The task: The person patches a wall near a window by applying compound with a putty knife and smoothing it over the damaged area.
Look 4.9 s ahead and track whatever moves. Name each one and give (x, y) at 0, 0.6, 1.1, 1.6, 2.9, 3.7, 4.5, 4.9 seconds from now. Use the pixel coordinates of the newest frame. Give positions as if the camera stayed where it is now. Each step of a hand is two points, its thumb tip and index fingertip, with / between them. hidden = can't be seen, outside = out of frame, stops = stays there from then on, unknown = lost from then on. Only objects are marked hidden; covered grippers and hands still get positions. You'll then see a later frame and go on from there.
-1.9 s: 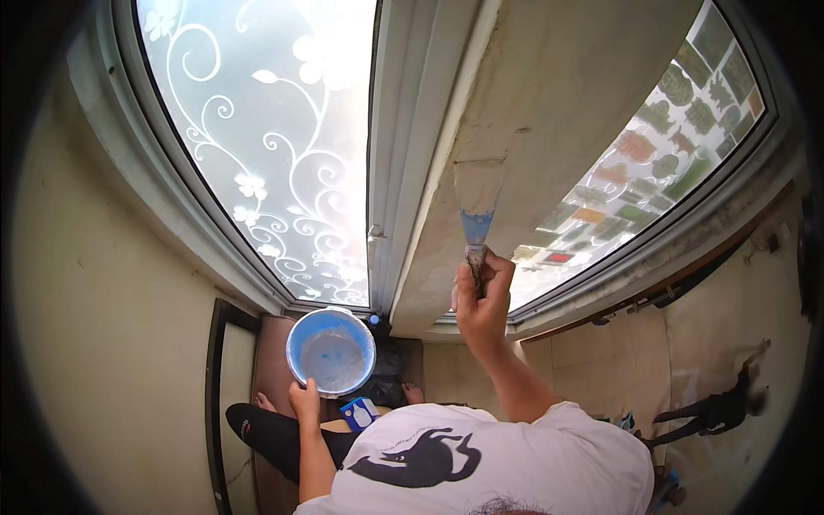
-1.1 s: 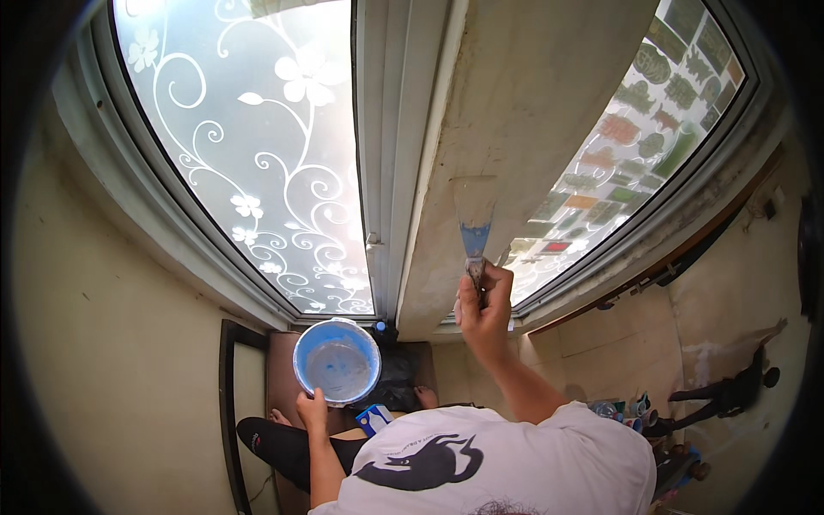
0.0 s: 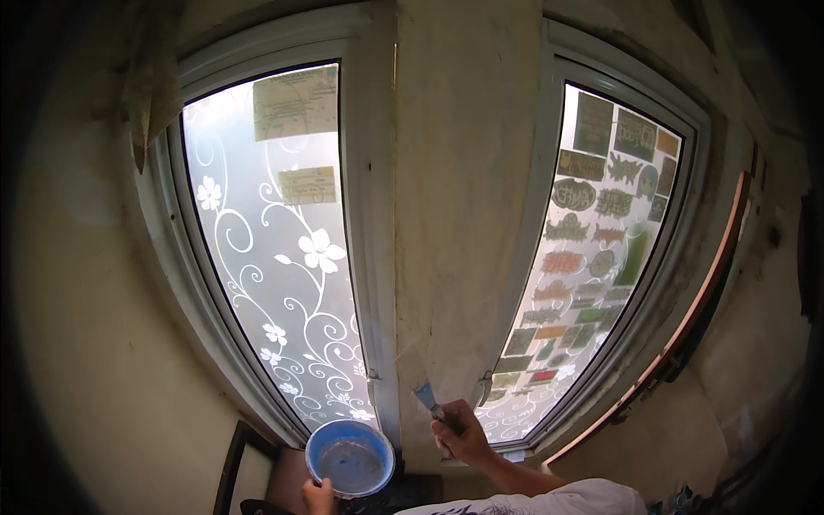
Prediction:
blue plastic bucket: (350, 458) (332, 450) (340, 454) (355, 472) outside (461, 509) (465, 508) (476, 507)
putty knife with blue blade: (425, 395) (388, 417) (405, 435) (414, 429) (493, 503) (516, 481) (510, 475) (524, 473)
left hand: (328, 479)/(318, 476) (306, 475)/(304, 480) (317, 484)/(315, 490) (333, 502)/(331, 506) outside outside outside outside
right hand: (434, 424)/(439, 413) (415, 420)/(398, 434) (429, 438)/(421, 444) (437, 432)/(431, 436) (506, 499)/(498, 496) (532, 475)/(523, 475) (525, 469)/(516, 469) (540, 465)/(530, 466)

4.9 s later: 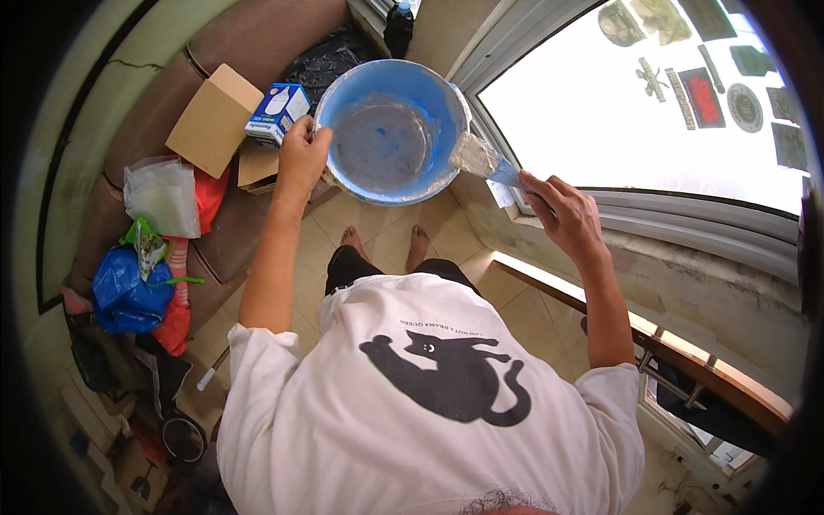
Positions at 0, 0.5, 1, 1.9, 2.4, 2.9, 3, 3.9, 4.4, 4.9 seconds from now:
blue plastic bucket: (391, 131) (362, 120) (352, 122) (352, 137) (376, 126) (319, 101) (304, 98) (193, 120) (178, 95) (202, 80)
putty knife with blue blade: (503, 171) (524, 160) (460, 165) (486, 150) (495, 163) (391, 114) (372, 104) (275, 74) (234, 76) (263, 102)
left hand: (326, 129)/(324, 137) (297, 125)/(294, 136) (295, 136)/(293, 144) (303, 159)/(296, 166) (333, 133)/(323, 135) (286, 110)/(276, 112) (272, 109)/(264, 112) (171, 147)/(169, 149) (150, 123)/(147, 130) (177, 98)/(171, 102)
right hand: (530, 197)/(524, 174) (549, 191)/(536, 179) (483, 192)/(466, 190) (483, 183)/(485, 174) (483, 196)/(495, 190) (391, 145)/(395, 141) (374, 135)/(376, 134) (286, 91)/(294, 93) (259, 89)/(247, 68) (277, 119)/(280, 100)

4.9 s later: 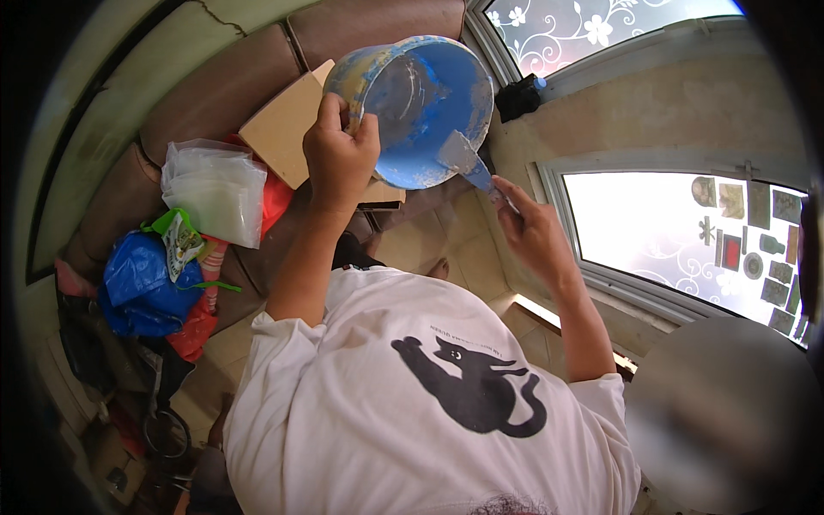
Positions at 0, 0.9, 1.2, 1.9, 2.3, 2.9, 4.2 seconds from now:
blue plastic bucket: (415, 112) (524, 157) (542, 188) (520, 223) (522, 270) (517, 310) (483, 280)
putty knife with blue blade: (479, 175) (509, 177) (522, 209) (523, 248) (529, 286) (523, 328) (517, 295)
left hand: (365, 114)/(351, 114) (443, 133)/(433, 129) (457, 145)/(447, 144) (456, 185)/(444, 183) (470, 235)/(461, 232) (480, 287)/(474, 284) (472, 258)/(472, 253)
right hand: (502, 206)/(498, 182) (525, 225)/(520, 199) (528, 236)/(522, 217) (524, 269)/(523, 259) (529, 303)/(519, 302) (524, 343)/(515, 339) (516, 307)/(513, 302)

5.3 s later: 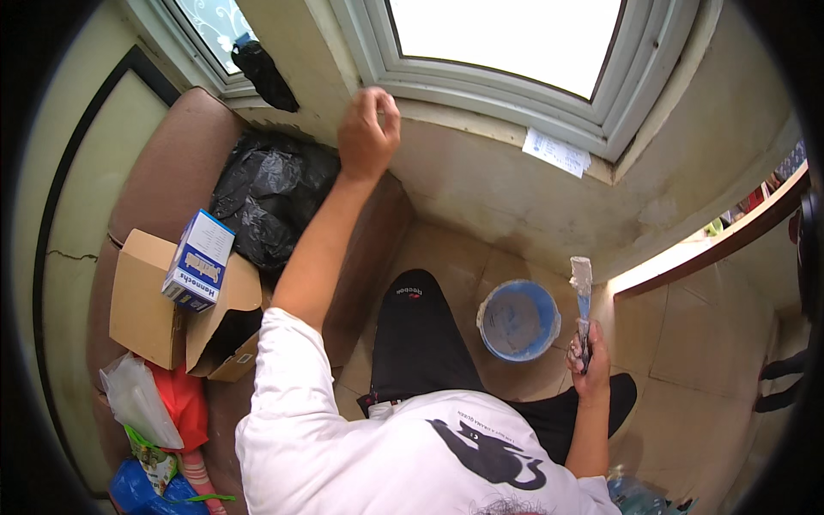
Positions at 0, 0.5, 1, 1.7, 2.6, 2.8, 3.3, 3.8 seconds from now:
putty knife with blue blade: (583, 305) (621, 276) (740, 191) hidden hidden hidden hidden hidden
left hand: (397, 104)/(392, 104) outside outside outside outside outside outside outside
right hand: (595, 324)/(582, 325) (625, 304)/(614, 295) (728, 217)/(738, 205) unknown

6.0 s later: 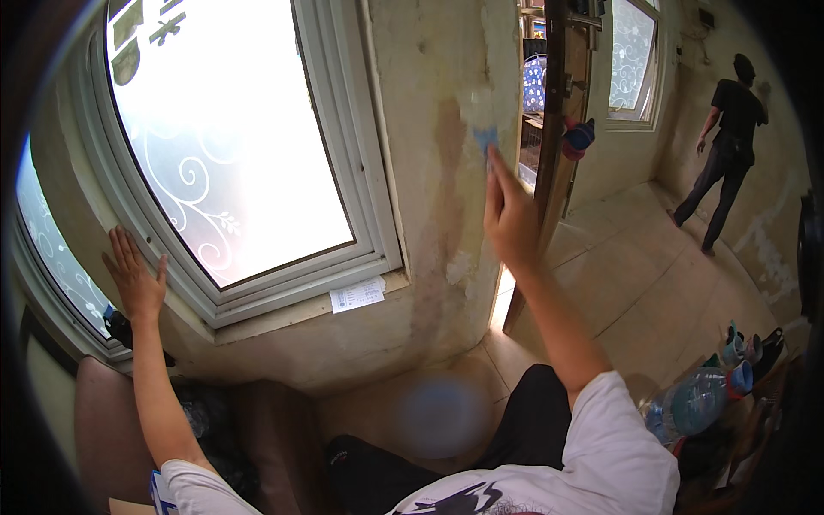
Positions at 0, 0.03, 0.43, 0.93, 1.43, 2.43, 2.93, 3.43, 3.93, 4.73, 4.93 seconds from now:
putty knife with blue blade: (485, 138) (487, 116) (470, 142) (480, 73) (483, 165) (486, 233) (484, 130) (490, 129) (486, 170) (504, 293) (504, 296)
right hand: (489, 173)/(491, 143) (491, 157)/(494, 126) (473, 179)/(473, 149) (485, 114)/(484, 84) (481, 203)/(487, 173) (485, 264)/(490, 237) (483, 171)/(488, 137) (490, 171)/(495, 138) (485, 209)/(487, 179) (499, 317)/(506, 297) (500, 321)/(504, 302)

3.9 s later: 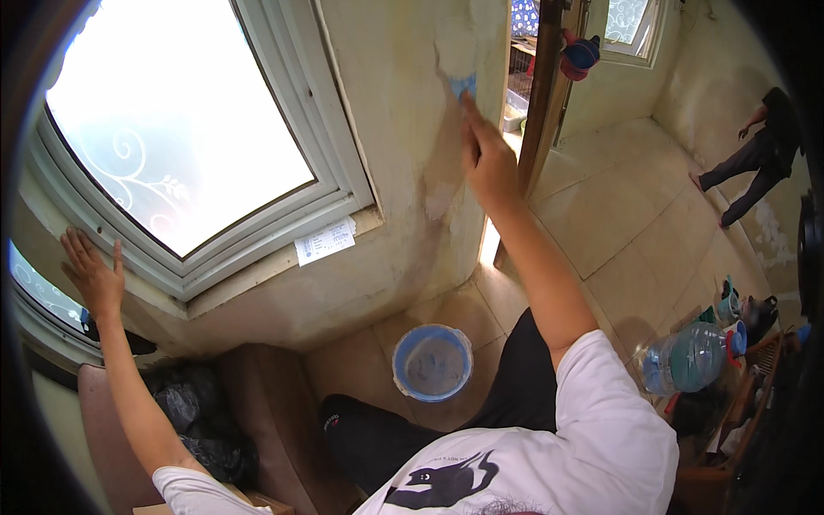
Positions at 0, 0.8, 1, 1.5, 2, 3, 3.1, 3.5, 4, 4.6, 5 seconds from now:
putty knife with blue blade: (463, 85) (492, 228) (492, 232) (490, 230) (493, 232) (462, 169) (470, 155) (466, 133) (469, 113) (499, 71) (475, 62)
left hand: (112, 239)/(77, 224) (346, 225)/(346, 169) (428, 168)/(414, 113) (423, 203)/(415, 151) (446, 211)/(435, 158) (262, 409)/(257, 413) (259, 417)/(253, 421) (255, 405)/(250, 414) stops
right hand: (465, 132)/(466, 96) (487, 256)/(495, 233) (489, 260)/(493, 239) (489, 258)/(492, 238) (491, 258)/(495, 237) (461, 205)/(465, 174) (467, 192)/(477, 160) (461, 173)/(467, 140) (465, 150)/(471, 119) (506, 93)/(507, 69) (491, 83)/(494, 65)

